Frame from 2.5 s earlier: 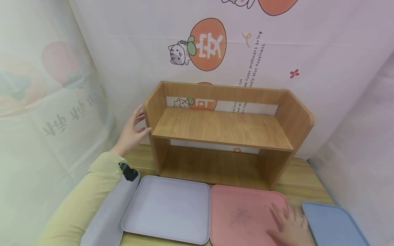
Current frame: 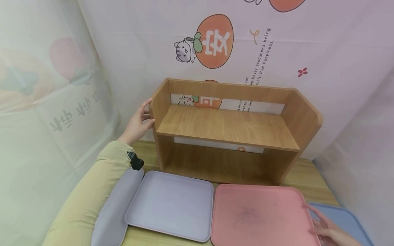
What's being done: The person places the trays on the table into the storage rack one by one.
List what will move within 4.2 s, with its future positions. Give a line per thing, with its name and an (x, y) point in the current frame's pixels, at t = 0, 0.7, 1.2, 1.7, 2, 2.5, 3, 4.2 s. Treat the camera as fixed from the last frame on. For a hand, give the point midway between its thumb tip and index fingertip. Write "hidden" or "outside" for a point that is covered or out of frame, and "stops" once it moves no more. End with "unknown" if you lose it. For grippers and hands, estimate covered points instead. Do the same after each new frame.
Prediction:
pink tray: hidden (265, 218) (269, 213) (256, 206) (234, 193) (218, 162) (224, 148) (209, 135)

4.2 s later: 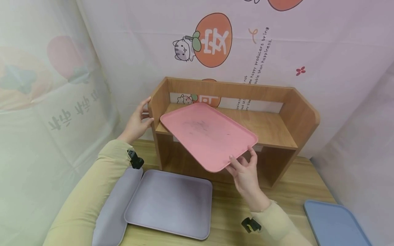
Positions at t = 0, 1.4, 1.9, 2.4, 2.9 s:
pink tray: (207, 134) (204, 137) (198, 136) (192, 129) (189, 128)
right hand: (243, 151) (254, 149) (240, 154) (227, 150) (220, 148)

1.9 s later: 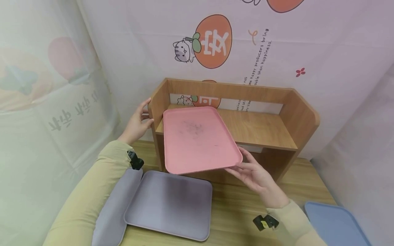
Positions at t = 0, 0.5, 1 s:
pink tray: (198, 137) (191, 130) (189, 129)
right hand: (240, 155) (226, 151) (220, 149)

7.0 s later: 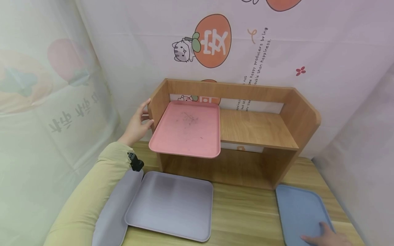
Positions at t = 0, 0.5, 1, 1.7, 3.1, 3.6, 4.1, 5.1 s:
blue tray: (305, 218) (303, 217) (302, 217) (301, 217) hidden hidden hidden (269, 148)

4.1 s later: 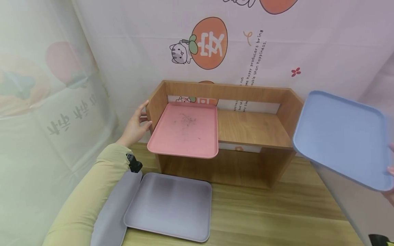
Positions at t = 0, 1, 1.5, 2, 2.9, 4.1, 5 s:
blue tray: hidden (265, 148) (258, 154) (257, 145) (254, 135) (254, 132) (254, 127)

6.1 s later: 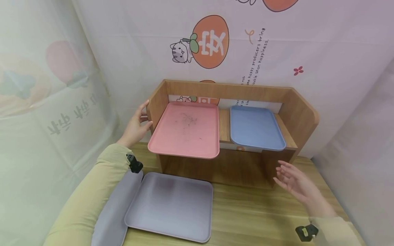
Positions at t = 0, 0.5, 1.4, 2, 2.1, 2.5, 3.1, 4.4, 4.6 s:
lavender tray: (172, 206) (172, 206) (172, 206) (172, 206) (172, 206) (173, 206) (176, 206) (197, 207) (202, 206)
right hand: (285, 165) (270, 184) (240, 205) (224, 206) (222, 206) (214, 209) (216, 208) (235, 204) (239, 203)

